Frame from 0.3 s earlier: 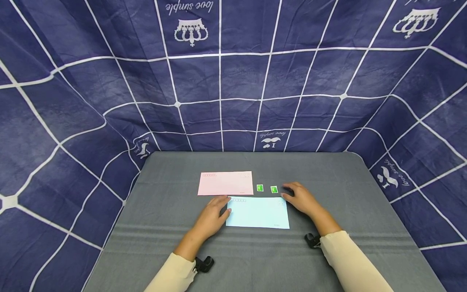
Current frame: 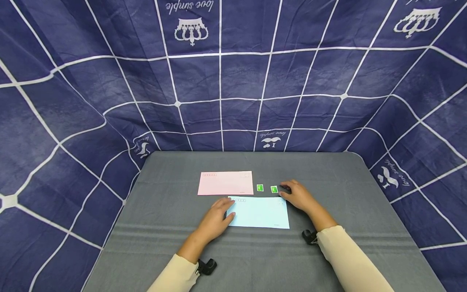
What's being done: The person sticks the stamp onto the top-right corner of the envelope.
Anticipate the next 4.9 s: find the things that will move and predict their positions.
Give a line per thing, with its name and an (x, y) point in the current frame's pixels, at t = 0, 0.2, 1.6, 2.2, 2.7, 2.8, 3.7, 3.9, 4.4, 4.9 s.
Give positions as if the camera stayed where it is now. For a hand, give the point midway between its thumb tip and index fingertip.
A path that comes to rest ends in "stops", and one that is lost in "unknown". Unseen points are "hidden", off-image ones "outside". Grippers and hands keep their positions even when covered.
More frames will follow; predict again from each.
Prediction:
left hand: (231, 210) (233, 211) (242, 218) stops

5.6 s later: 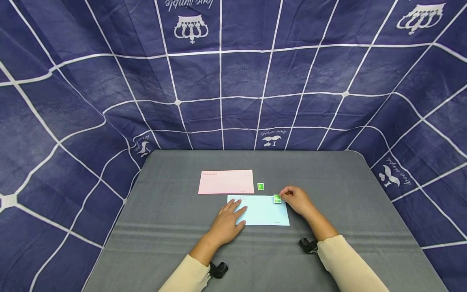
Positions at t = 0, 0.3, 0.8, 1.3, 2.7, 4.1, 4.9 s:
left hand: (243, 217) (243, 217) (243, 217) (244, 217) (243, 216) (243, 217) (240, 206)

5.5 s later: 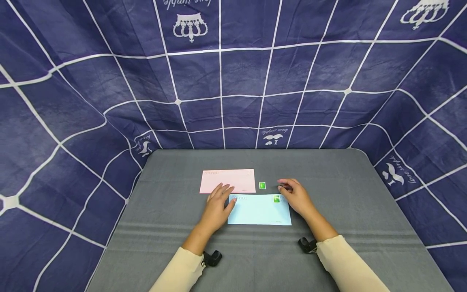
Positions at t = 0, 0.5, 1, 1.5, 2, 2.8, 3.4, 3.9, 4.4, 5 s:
right hand: (277, 186) (274, 183) (271, 184) (266, 184) (263, 184) (263, 185) (263, 186) (264, 186) (265, 184) (265, 181)

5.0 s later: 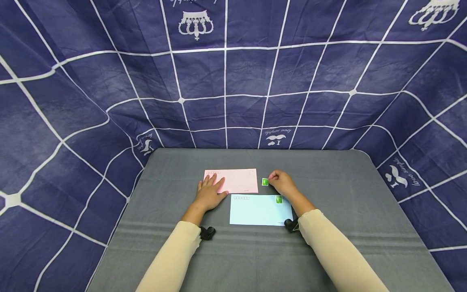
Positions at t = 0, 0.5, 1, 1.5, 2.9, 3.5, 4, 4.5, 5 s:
green postage stamp: (265, 182) (260, 178) (256, 177) (252, 175) (246, 172) stops
right hand: (268, 181) (263, 177) (258, 175) (254, 174) (248, 172) stops

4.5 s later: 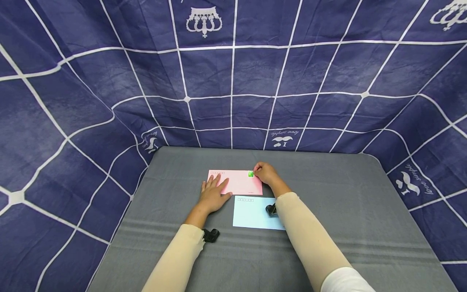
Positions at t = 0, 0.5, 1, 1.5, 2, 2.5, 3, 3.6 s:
left hand: (227, 188) (227, 188) (227, 188) (227, 188) (227, 187) (223, 183) (221, 178) (220, 176)
right hand: (253, 173) (253, 173) (253, 173) (255, 172) (256, 169) (258, 170) (261, 167) (272, 169)

